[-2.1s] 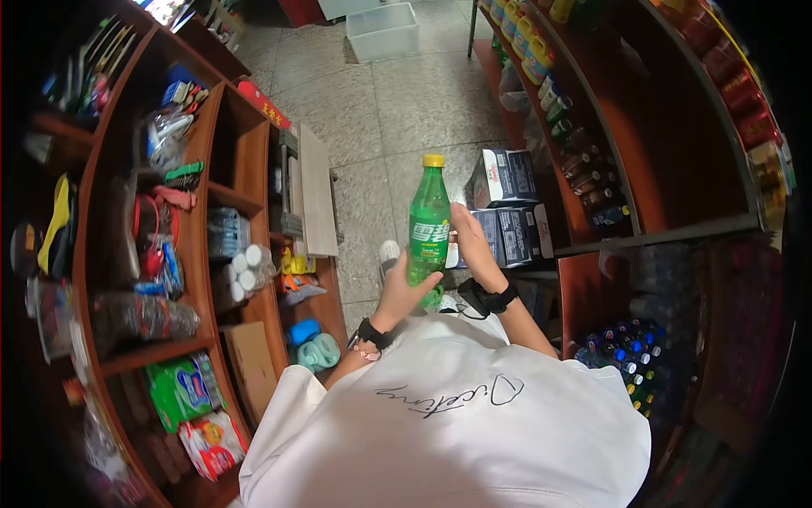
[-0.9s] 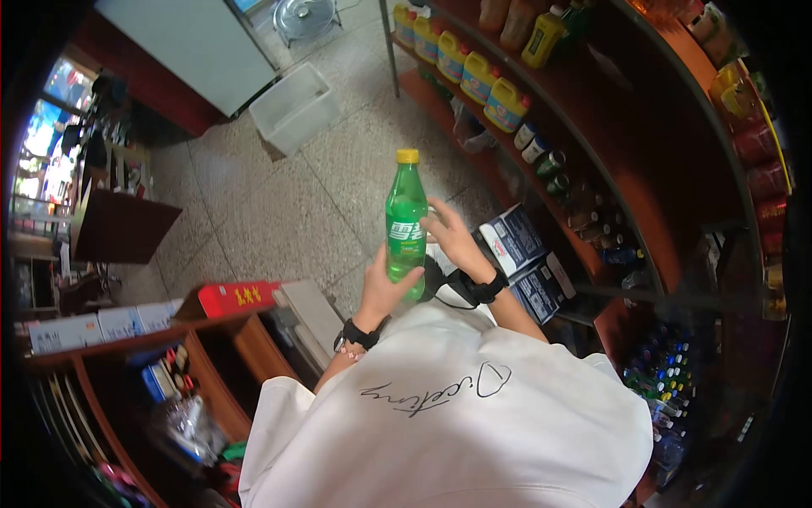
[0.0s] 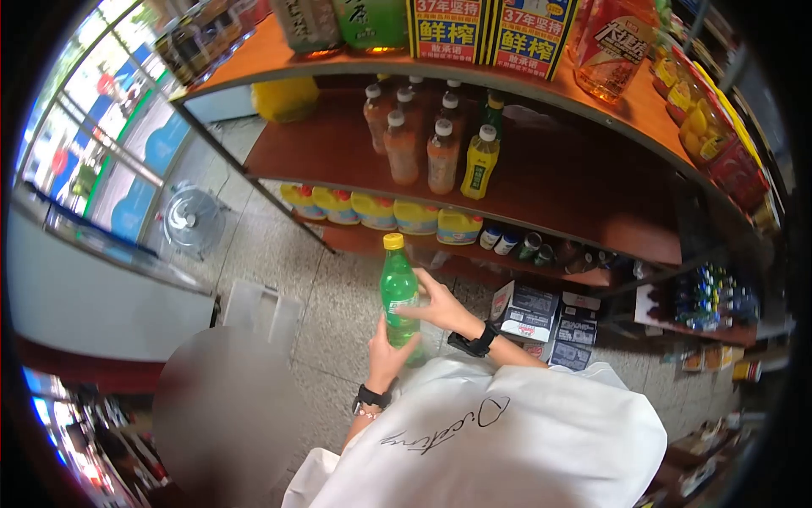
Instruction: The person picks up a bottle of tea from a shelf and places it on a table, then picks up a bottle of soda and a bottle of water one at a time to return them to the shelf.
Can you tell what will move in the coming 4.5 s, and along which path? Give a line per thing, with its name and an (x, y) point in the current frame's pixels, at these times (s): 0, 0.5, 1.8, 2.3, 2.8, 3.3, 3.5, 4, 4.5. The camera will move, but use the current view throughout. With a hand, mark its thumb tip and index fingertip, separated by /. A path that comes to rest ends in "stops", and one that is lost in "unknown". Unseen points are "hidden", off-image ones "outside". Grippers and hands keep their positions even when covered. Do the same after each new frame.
green Sprite bottle with yellow cap: (400, 297) (490, 242) (508, 122) hidden hidden hidden hidden hidden hidden
left hand: (418, 336)/(394, 310) (449, 282)/(447, 242) (498, 206)/(481, 175) (494, 239)/(488, 226) (474, 340)/(471, 336) (547, 438)/(549, 436) (581, 463)/(581, 463) (630, 449)/(629, 450) (678, 412)/(677, 413)
right hand: (400, 311)/(402, 275) (479, 251)/(505, 227) (495, 113)/(502, 94) (535, 134)/(544, 116) (550, 336)/(555, 328) (578, 458)/(582, 454) (590, 486)/(594, 483) (638, 464)/(640, 461) (686, 425)/(686, 422)

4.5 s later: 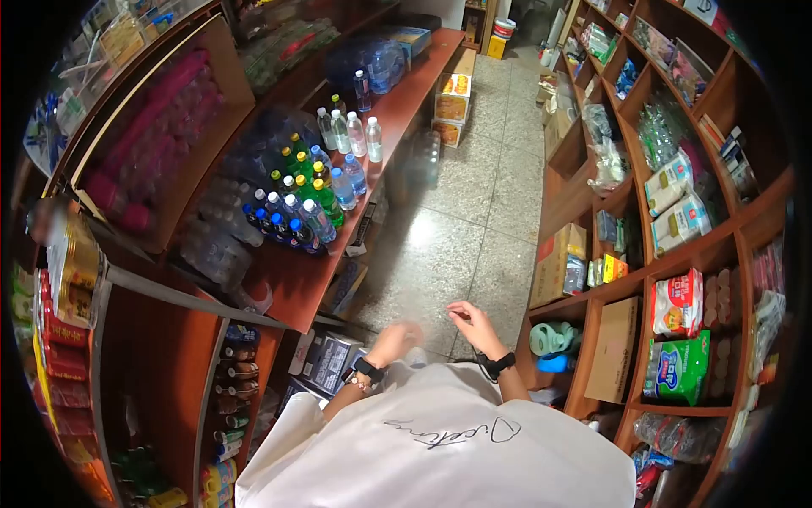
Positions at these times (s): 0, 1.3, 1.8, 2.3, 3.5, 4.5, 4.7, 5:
clear soda water bottle with pink label: (357, 136) (357, 136) (357, 136) (358, 136) (421, 121) (476, 222) (459, 260) (440, 305)
left hand: (417, 340)/(420, 336) (410, 148)/(403, 141) (363, 116)/(350, 115) (360, 110)/(348, 116) (431, 79)/(422, 93) (502, 200)/(488, 199) (483, 245)/(468, 239) (461, 300)/(444, 288)
right hand: (452, 316)/(450, 309) (435, 143)/(431, 142) (388, 105)/(385, 105) (359, 114)/(346, 111) (418, 79)/(411, 91) (487, 192)/(490, 203) (469, 235)/(473, 241) (443, 295)/(451, 294)

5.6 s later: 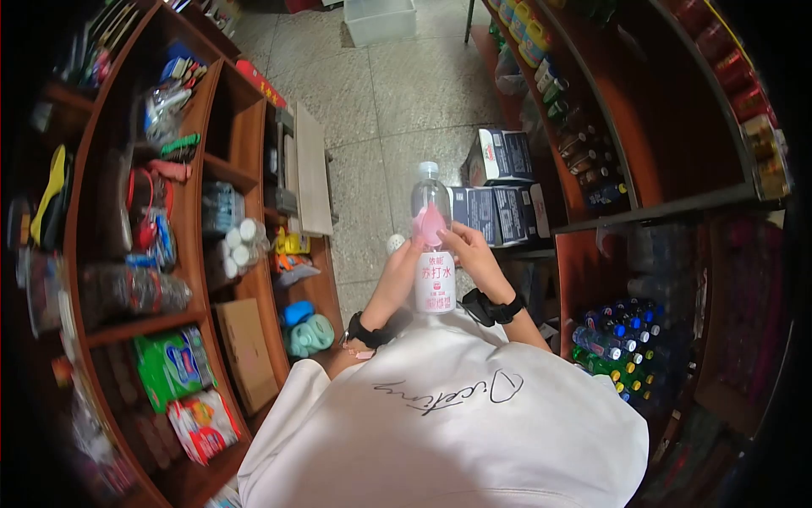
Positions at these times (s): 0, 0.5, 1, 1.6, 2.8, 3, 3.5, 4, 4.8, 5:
clear soda water bottle with pink label: (433, 239) (370, 125) (390, 66) outside outside outside (571, 3) (599, 14) (614, 20) (613, 18)
left hand: (418, 237)/(435, 241) (354, 123)/(372, 133) (377, 59)/(390, 71) outside outside outside outside (582, 6)/(589, 8) (601, 16)/(608, 20) (587, 3)/(594, 13)
right hand: (439, 234)/(430, 229) (371, 113)/(368, 115) (390, 60)/(391, 59) outside outside outside outside/(580, 1) outside/(609, 7) (599, 13)/(607, 16) (591, 10)/(598, 13)

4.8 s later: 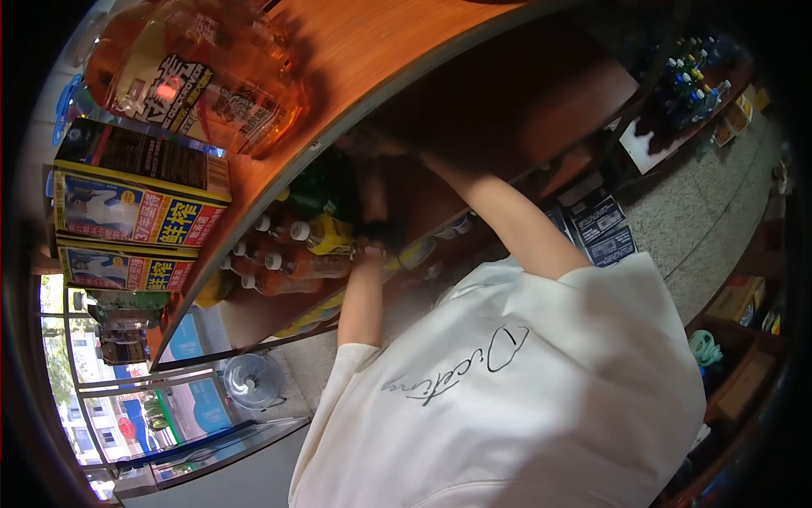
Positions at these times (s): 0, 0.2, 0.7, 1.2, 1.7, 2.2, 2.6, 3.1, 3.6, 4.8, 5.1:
left hand: (376, 164)/(370, 151) (392, 193)/(397, 177) (420, 323)/(428, 310) (518, 403)/(518, 402) (742, 394)/(735, 396) unknown
right hand: (404, 166)/(392, 151) (414, 184)/(401, 169) (553, 285)/(552, 272) (596, 362)/(599, 348) (691, 374)/(695, 365) (722, 363)/(723, 358) (761, 294)/(760, 290) (770, 254)/(769, 251) (782, 198)/(780, 196) unknown

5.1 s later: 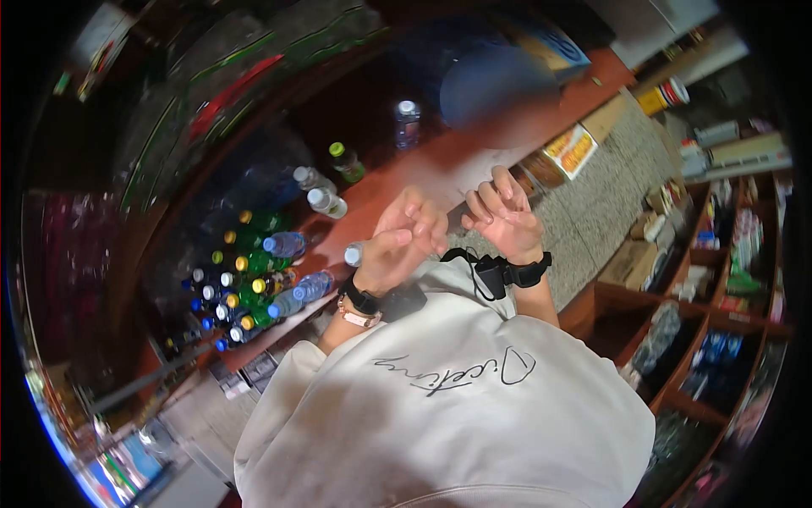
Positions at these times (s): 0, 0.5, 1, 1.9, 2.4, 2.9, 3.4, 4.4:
clear soda water bottle with green label: (355, 254) (355, 254) (355, 254) (355, 254) (355, 254) (355, 254) (355, 254) (360, 270)
left hand: (403, 236)/(408, 214) (373, 220)/(367, 203) (432, 214)/(410, 209) (359, 454)/(343, 455) (326, 446)/(308, 448) (271, 415)/(256, 415) (314, 398)/(295, 395) (378, 298)/(355, 295)
right hand: (510, 218)/(509, 196) (473, 122)/(456, 137) (471, 141)/(450, 123) (359, 385)/(329, 371) (328, 396)/(305, 378) (272, 368)/(249, 359) (337, 342)/(321, 336) (367, 278)/(348, 266)

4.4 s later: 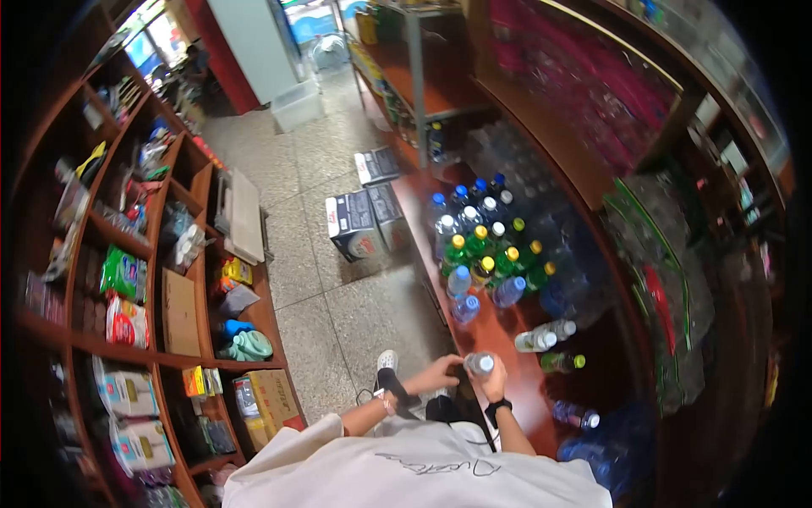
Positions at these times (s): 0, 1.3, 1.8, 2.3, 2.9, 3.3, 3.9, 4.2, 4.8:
clear soda water bottle with green label: (478, 366) (217, 282) (227, 185) (238, 153) (225, 115) (243, 99) (299, 59) (329, 47) (376, 26)
left hand: (457, 382)/(464, 361) (232, 319)/(230, 300) (229, 217)/(225, 207) (230, 167)/(234, 174) (224, 134)/(227, 126) (241, 117)/(246, 113) (295, 71)/(301, 66) (319, 62)/(327, 53) (374, 40)/(379, 33)
right hand: (470, 370)/(484, 356) (226, 309)/(233, 279) (221, 205)/(232, 194) (236, 160)/(241, 160) (215, 124)/(225, 115) (232, 104)/(245, 99) (290, 62)/(304, 56) (319, 49)/(334, 44) (365, 26)/(377, 22)

